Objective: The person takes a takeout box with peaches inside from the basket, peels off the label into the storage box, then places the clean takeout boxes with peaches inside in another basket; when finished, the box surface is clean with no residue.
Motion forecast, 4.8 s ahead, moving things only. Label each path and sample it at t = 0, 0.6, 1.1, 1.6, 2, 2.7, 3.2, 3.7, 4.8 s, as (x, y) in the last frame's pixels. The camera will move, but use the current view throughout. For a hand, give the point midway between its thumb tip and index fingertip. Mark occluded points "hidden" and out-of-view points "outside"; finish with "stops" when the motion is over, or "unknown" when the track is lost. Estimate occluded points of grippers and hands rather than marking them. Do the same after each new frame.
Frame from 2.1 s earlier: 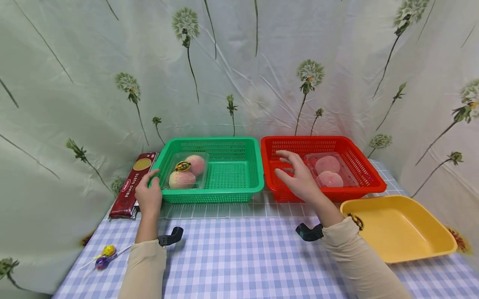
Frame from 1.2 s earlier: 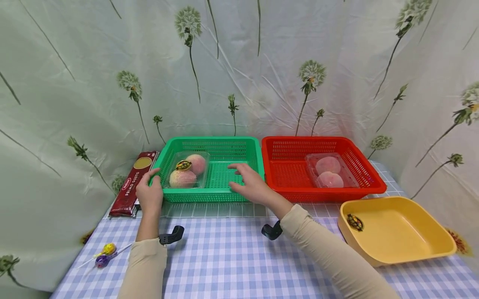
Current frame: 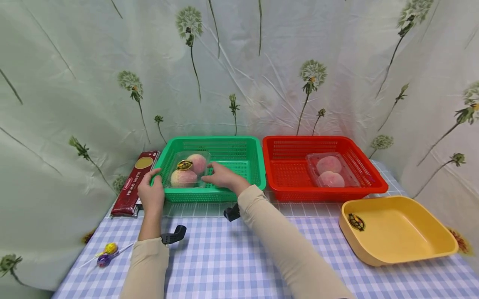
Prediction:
clear plastic box of peaches: (189, 170) (189, 170) (190, 170) (199, 170) (200, 169) (201, 169) (201, 169) (201, 162) (210, 166)
round black and gold label: (185, 165) (185, 165) (185, 165) (193, 167) (194, 167) (193, 167) (194, 166) (195, 155) (204, 159)
right hand: (201, 172) (199, 171) (201, 168) (209, 166) (210, 166) (210, 160) (212, 158) (215, 151) (225, 156)

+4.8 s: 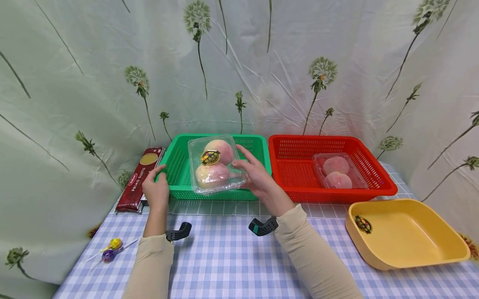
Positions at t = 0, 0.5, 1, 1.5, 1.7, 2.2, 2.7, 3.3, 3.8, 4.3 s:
clear plastic box of peaches: (216, 164) (220, 179) (227, 197) (237, 222) (242, 230) (253, 235) (260, 231) (263, 225) stops
round black and gold label: (210, 157) (216, 174) (225, 192) (237, 219) (242, 228) (254, 235) (261, 229) (266, 223) stops
left hand: (159, 169) (159, 170) (159, 169) (159, 169) (159, 170) (159, 169) (158, 171) (162, 162) (222, 180) (234, 208)
right hand: (232, 154) (238, 164) (244, 178) (248, 196) (250, 203) (257, 209) (263, 207) (268, 202) (278, 206) (287, 210)

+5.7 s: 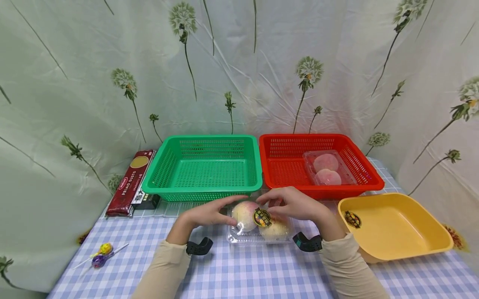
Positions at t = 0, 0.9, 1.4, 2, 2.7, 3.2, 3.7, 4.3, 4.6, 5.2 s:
round black and gold label: (262, 218) (262, 218) (263, 220) (267, 219) (287, 206) (305, 197) (333, 194) (355, 207) (353, 216) hidden
right hand: (261, 209) (259, 215) (259, 215) (267, 215) (285, 202) (303, 193) (330, 192) (352, 204) (354, 211) (352, 211)

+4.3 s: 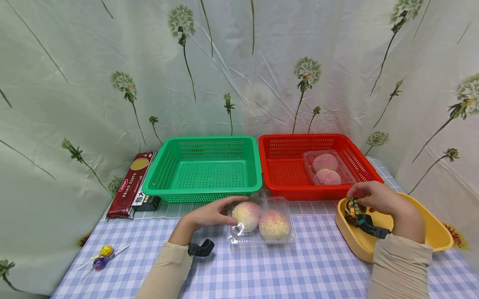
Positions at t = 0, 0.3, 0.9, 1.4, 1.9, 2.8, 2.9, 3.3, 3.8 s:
clear plastic box of peaches: (261, 221) (261, 221) (261, 221) (261, 221) (262, 220) (266, 227) (268, 230) (278, 224) (282, 186)
left hand: (242, 212) (242, 212) (242, 212) (242, 205) (243, 201) (250, 208) (253, 210) (257, 201) (259, 170)
right hand: (351, 203) (354, 210) (351, 210) (352, 190) (359, 168) (358, 175) stops

